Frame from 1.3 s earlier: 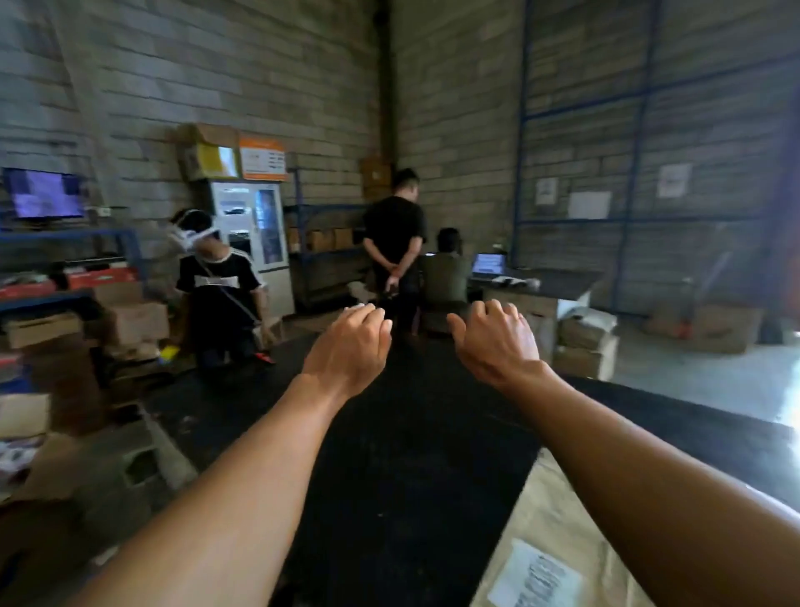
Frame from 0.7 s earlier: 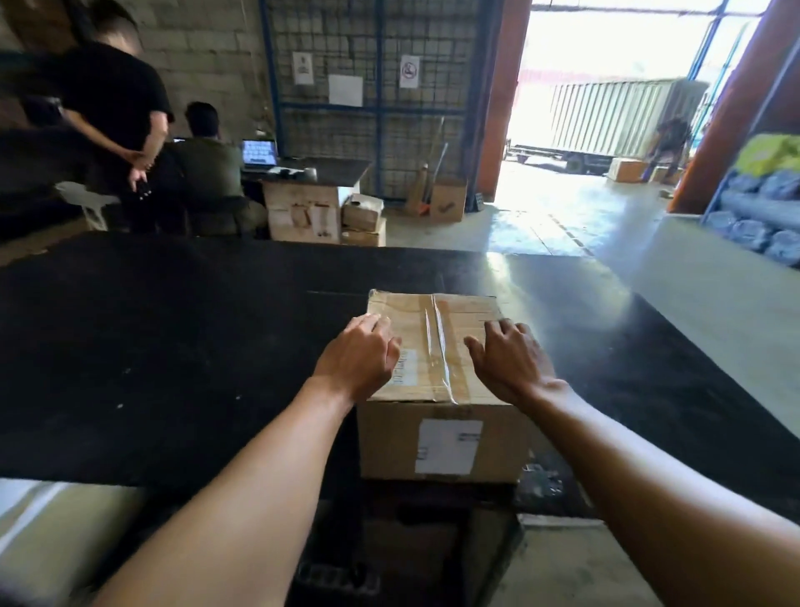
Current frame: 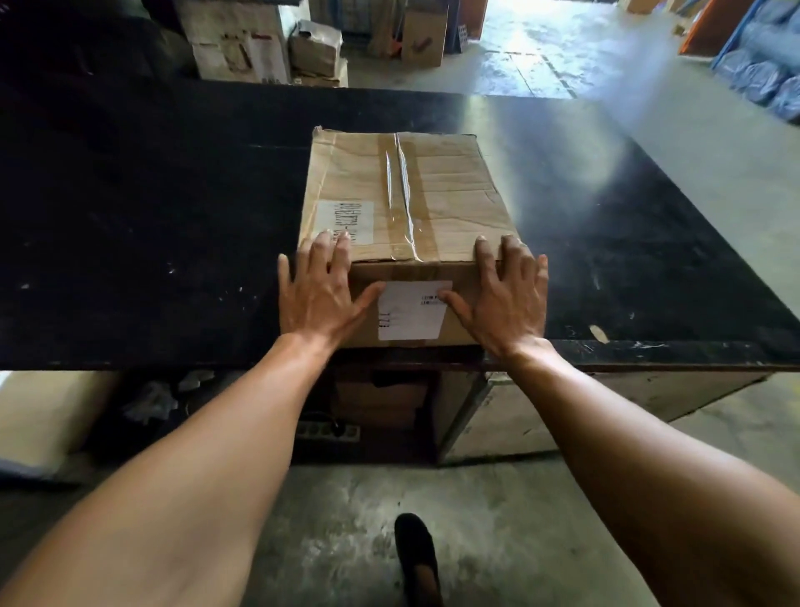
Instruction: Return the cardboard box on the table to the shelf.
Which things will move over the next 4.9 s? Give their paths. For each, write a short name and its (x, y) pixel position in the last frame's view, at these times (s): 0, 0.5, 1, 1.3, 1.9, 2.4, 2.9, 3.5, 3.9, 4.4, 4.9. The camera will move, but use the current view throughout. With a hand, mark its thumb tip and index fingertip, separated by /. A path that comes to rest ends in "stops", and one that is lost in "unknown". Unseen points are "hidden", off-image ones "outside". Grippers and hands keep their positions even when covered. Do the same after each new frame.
taped cardboard box with white labels: (406, 234) (408, 238) (305, 141) outside outside hidden hidden hidden hidden hidden hidden
left hand: (382, 280)/(341, 238) (369, 289)/(335, 237) (260, 202)/(202, 116) (47, 86)/outside unknown
right hand: (443, 293)/(484, 242) (437, 304)/(481, 240) (354, 204)/(393, 121) (195, 83)/outside outside unknown

